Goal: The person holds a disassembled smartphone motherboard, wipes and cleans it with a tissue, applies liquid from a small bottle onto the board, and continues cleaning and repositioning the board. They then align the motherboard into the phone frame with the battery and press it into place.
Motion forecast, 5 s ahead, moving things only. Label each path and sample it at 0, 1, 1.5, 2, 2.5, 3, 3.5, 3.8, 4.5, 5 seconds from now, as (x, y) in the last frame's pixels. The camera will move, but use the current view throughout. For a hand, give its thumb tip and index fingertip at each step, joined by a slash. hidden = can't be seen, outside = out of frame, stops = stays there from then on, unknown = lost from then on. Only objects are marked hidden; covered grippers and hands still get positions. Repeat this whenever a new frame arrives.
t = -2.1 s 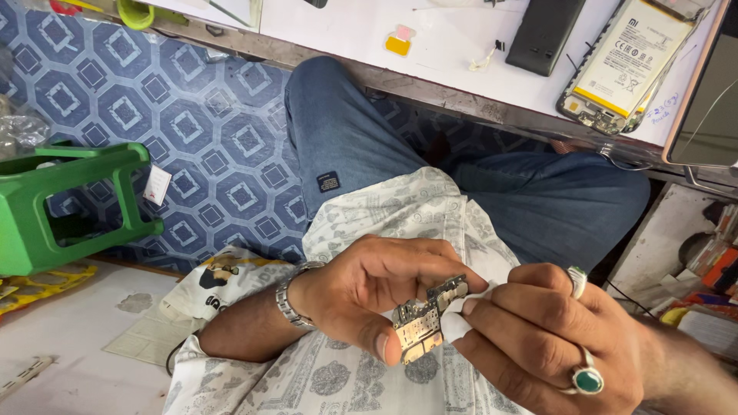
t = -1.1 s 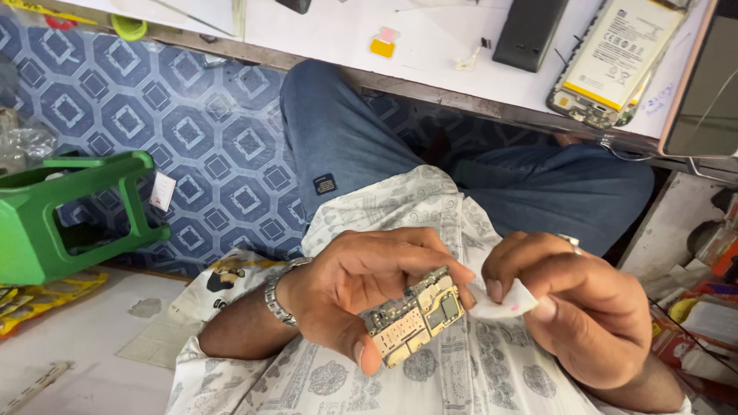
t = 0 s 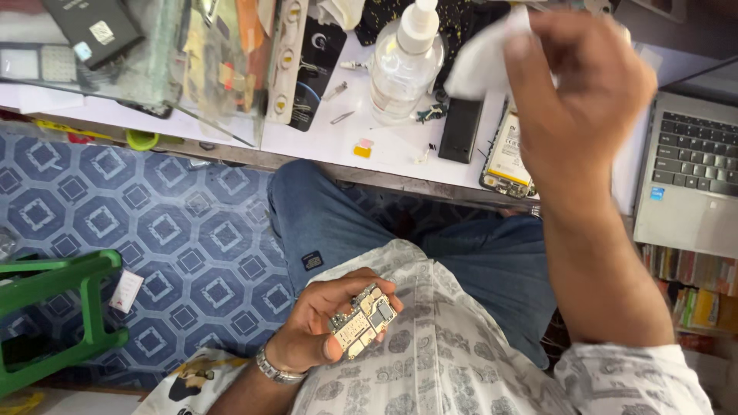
smartphone motherboard: (363, 320) (348, 317) (356, 305) (359, 307) (359, 300) (422, 311) (420, 326) (421, 327) stops
white tissue: (484, 60) (455, 5) (438, 4) outside (481, 223) (503, 311) (445, 337) (445, 335) (446, 336) (447, 348)
left hand: (333, 346)/(389, 285) (319, 337)/(375, 282) (325, 325)/(384, 274) (325, 331)/(384, 275) (334, 325)/(380, 269) (398, 336)/(438, 273) (396, 361)/(435, 290) (399, 361)/(444, 298) (402, 365)/(443, 287) (404, 368)/(444, 291)
right hand: (514, 47)/(517, 47) outside outside outside (510, 212)/(506, 205) (504, 317)/(526, 309) (458, 363)/(468, 356) (450, 355)/(463, 353) (467, 359)/(480, 350) (455, 368)/(458, 362)

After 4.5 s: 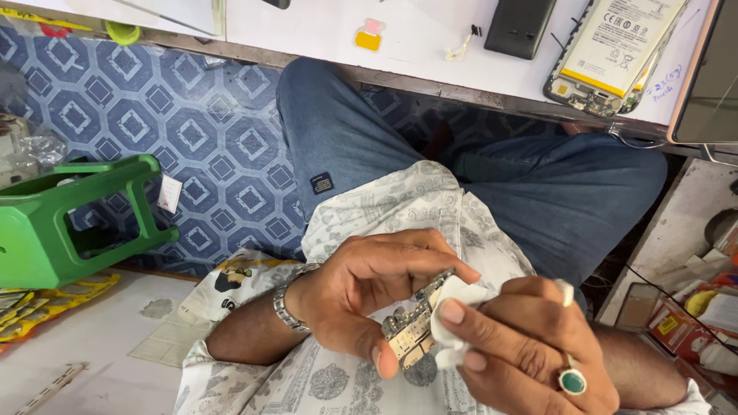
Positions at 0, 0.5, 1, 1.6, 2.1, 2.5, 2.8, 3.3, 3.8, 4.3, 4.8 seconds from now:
smartphone motherboard: (417, 322) (422, 322) (427, 322) (425, 333) (429, 345) (441, 353) (439, 350) (453, 358) (458, 359) stops
white tissue: (457, 317) (455, 334) (465, 333) (542, 338) (523, 295) (491, 343) (468, 340) (515, 326) (499, 332) (500, 340) (491, 348)
left hand: (380, 374)/(457, 264) (385, 374)/(459, 267) (386, 377)/(465, 273) (370, 397)/(460, 272) (376, 411)/(465, 282) outside/(475, 298) outside/(469, 295) outside/(475, 300) outside/(480, 304) outside/(478, 297) outside/(479, 297)
right hand: (481, 348)/(500, 348) (463, 359)/(467, 359) (472, 358)/(493, 367) (524, 327)/(530, 304) (541, 306)/(550, 287) (464, 381)/(481, 374) (462, 373)/(467, 356) (504, 361)/(515, 363) (483, 365)/(500, 374) (473, 374)/(486, 371) (486, 366)/(504, 365)

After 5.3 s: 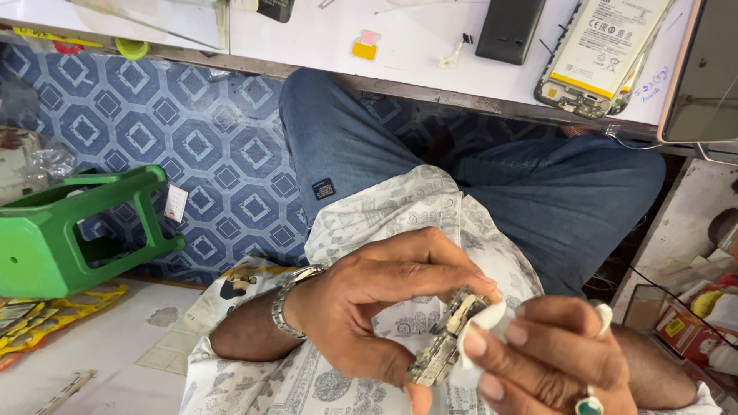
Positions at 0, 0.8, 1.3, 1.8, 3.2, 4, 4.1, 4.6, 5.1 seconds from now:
smartphone motherboard: (447, 339) (455, 337) (444, 347) (437, 359) (439, 271) (440, 279) (440, 281) (442, 285) (447, 289)
white tissue: (477, 337) (497, 339) (493, 273) (490, 273) hidden hidden hidden hidden hidden
left hand: (404, 404)/(466, 283) (412, 412)/(485, 281) outside/(472, 282) outside/(460, 299) (417, 334)/(392, 232) (418, 339)/(391, 257) (418, 339)/(390, 259) (414, 346)/(388, 264) (416, 358)/(395, 273)
right hand: (485, 370)/(490, 363) (503, 366)/(515, 348) (520, 277)/(515, 267) (518, 279)/(511, 268) (476, 267)/(461, 272) (485, 281)/(464, 279) (486, 282)/(467, 282) (487, 285)/(470, 282) (489, 286)/(473, 285)

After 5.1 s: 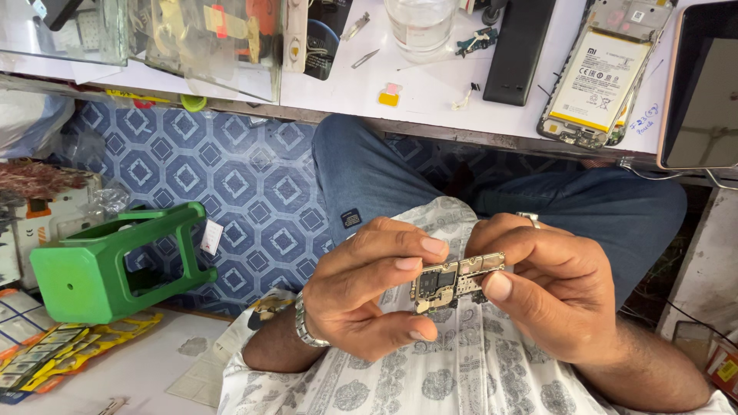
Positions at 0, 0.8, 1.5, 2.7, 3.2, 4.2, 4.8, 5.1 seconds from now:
smartphone motherboard: (458, 282) (460, 285) (464, 286) (478, 314) (500, 315) (505, 291) (495, 280) (493, 284)
left hand: (433, 341)/(414, 261) (430, 340)/(417, 262) (434, 345)/(422, 263) (446, 377)/(434, 290) (464, 377)/(452, 287) (467, 353)/(457, 255) (462, 346)/(453, 259) (462, 357)/(454, 263)
right hand: (495, 283)/(482, 283) (500, 287)/(485, 288) (505, 290)/(490, 289) (525, 316)/(509, 317) (549, 317)/(525, 314) (562, 291)/(535, 289) (548, 281)/(526, 275) (547, 286)/(522, 282)

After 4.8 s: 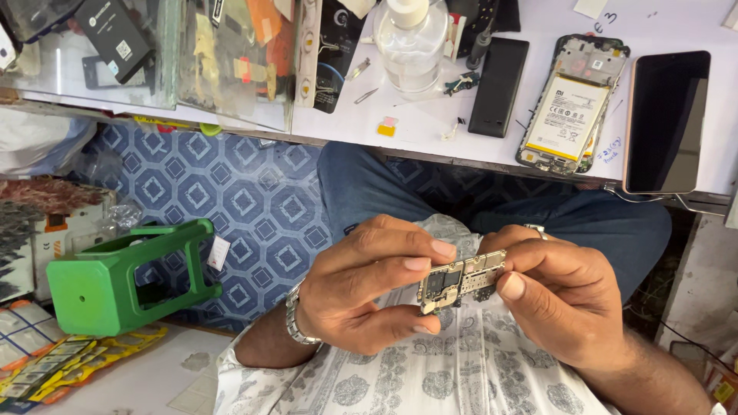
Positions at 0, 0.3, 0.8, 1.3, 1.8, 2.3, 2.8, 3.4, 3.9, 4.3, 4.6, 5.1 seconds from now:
smartphone motherboard: (462, 281) (461, 284) (458, 289) (456, 290) (460, 294) (463, 298) (460, 305) (454, 308) (453, 307) (456, 302) (467, 317) (468, 316)
white tissue: hidden hidden hidden (474, 311) hidden hidden hidden hidden hidden hidden (480, 284) (481, 285)
left hand: (435, 333)/(423, 261) (435, 342)/(424, 264) (430, 351)/(424, 265) (422, 347)/(421, 267) (422, 348)/(426, 260) (417, 345)/(428, 263) (414, 351)/(424, 270) (408, 351)/(419, 274) (408, 353)/(416, 277) (407, 334)/(417, 284) (412, 314)/(418, 305) (417, 316)/(419, 308)
right hand: (509, 285)/(491, 279) (509, 289)/(488, 285) (503, 291)/(484, 286) (498, 291)/(481, 290) (509, 304)/(491, 290) (509, 308)/(491, 306) (505, 315)/(489, 311) (501, 316)/(486, 313) (498, 312)/(485, 308) (493, 308)/(485, 302) (483, 310)/(494, 292) (480, 313)/(491, 292)

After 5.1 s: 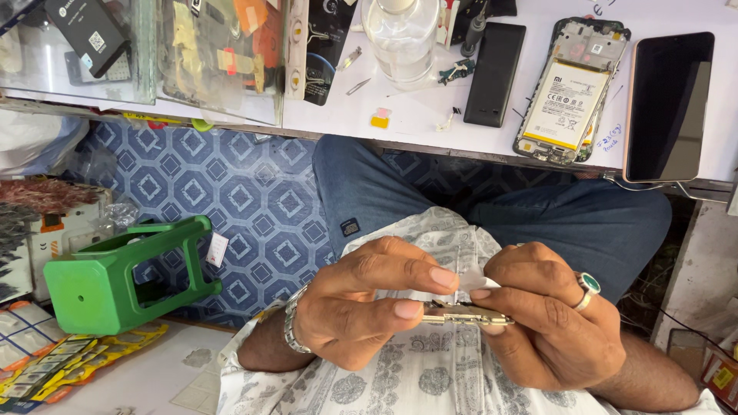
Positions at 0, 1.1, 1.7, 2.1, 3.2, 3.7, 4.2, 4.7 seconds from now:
smartphone motherboard: (464, 315) (441, 297) (442, 298) (441, 300) (444, 300) (426, 214) (402, 223) (367, 209)
white tissue: (476, 281) (461, 322) (460, 326) hidden hidden (449, 258) (438, 254) (496, 201)
left hand: (411, 315)/(410, 309) (397, 344)/(412, 269) (401, 352)/(414, 262) (396, 349)/(412, 262) (394, 336)/(415, 269) (415, 246)/(408, 180) (383, 242)/(383, 182) (355, 223)/(363, 163)
right hand: (476, 311)/(487, 289) (483, 300)/(471, 300) (483, 304)/(473, 301) (483, 311)/(470, 307) (484, 308)/(469, 308) (458, 228)/(456, 236) (440, 220)/(435, 227) (528, 160)/(504, 178)

